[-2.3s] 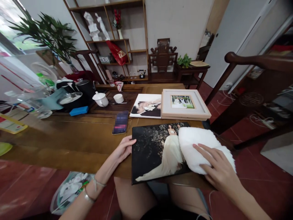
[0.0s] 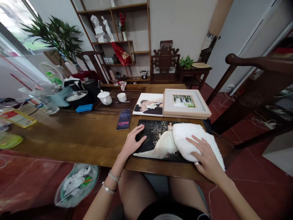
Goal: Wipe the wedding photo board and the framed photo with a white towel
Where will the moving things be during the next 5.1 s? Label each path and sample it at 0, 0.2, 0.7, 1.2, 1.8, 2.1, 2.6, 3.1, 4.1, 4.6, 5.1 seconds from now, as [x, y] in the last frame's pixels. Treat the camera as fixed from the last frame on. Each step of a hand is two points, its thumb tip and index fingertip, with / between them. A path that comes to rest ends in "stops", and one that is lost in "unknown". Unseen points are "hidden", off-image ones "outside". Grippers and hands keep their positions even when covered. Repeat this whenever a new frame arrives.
white towel: [196, 144] [196, 143] [189, 133] [187, 133] [186, 132] [172, 148] [178, 132] [183, 131] [163, 154] [187, 136] [187, 131]
right hand: [199, 160]/[191, 158] [200, 157]/[191, 154] [187, 145]/[177, 139] [188, 147]/[177, 141] [184, 144]/[174, 137] [167, 166]/[157, 160] [170, 142]/[162, 134] [177, 139]/[169, 131] [151, 174]/[147, 167] [182, 148]/[173, 140] [188, 143]/[176, 136]

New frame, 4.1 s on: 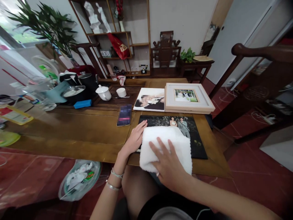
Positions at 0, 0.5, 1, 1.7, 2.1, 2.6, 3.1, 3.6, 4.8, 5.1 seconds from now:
white towel: [166, 149] [191, 131] [191, 126] [171, 126] [168, 121] [178, 136] [178, 124] [180, 128] [175, 152] [182, 124]
right hand: [155, 169]/[150, 163] [185, 143]/[176, 136] [192, 138]/[179, 131] [160, 121]/[156, 117] [156, 120]/[153, 114] [177, 151]/[165, 145] [172, 134]/[164, 126] [180, 141]/[169, 136] [185, 173]/[170, 170] [180, 135]/[171, 131]

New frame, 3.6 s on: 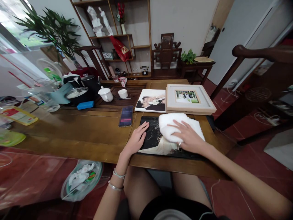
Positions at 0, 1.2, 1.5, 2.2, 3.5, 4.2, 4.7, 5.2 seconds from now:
white towel: [181, 129] [177, 152] [183, 125] [182, 125] [177, 124] [171, 129] [173, 132] [165, 121]
right hand: [181, 142]/[170, 137] [187, 173]/[171, 170] [181, 136]/[172, 131] [180, 136]/[172, 132] [168, 135]/[164, 129] [159, 142]/[155, 134] [170, 145]/[160, 139] [157, 122]/[153, 115]

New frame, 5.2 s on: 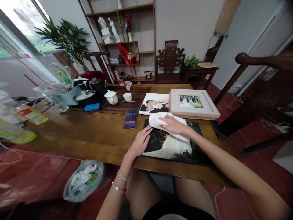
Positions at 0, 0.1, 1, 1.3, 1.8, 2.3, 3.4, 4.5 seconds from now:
white towel: [169, 125] [180, 127] [165, 124] [185, 136] [185, 128] [185, 128] [184, 129] [185, 136]
right hand: [161, 125]/[157, 119] [173, 128]/[168, 122] [157, 122]/[152, 117] [181, 150]/[172, 144] [180, 137]/[174, 131] [180, 138]/[173, 133] [179, 140]/[171, 134] [185, 150]/[174, 144]

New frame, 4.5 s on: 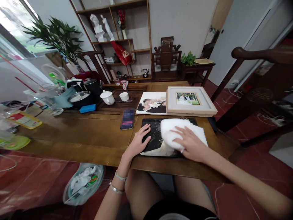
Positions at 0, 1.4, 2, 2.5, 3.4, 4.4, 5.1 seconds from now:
white towel: [183, 134] [189, 129] [186, 124] [178, 135] [183, 126] [174, 148] [172, 146]
right hand: [183, 148]/[172, 142] [185, 139]/[178, 134] [183, 135]/[177, 131] [180, 150]/[172, 147] [184, 137]/[178, 133] [175, 170]/[167, 161] [172, 165]/[162, 160]

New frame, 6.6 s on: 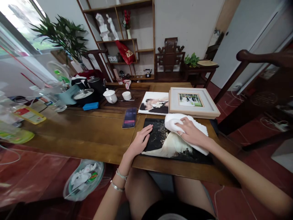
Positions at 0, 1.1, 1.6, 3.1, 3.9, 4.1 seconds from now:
white towel: [187, 130] [171, 152] [174, 140] [178, 154] [183, 158] [182, 137]
right hand: [178, 130]/[172, 127] [163, 176]/[155, 166] [171, 159]/[160, 153] [180, 176]/[169, 170] [192, 181]/[178, 177] [185, 152]/[177, 150]

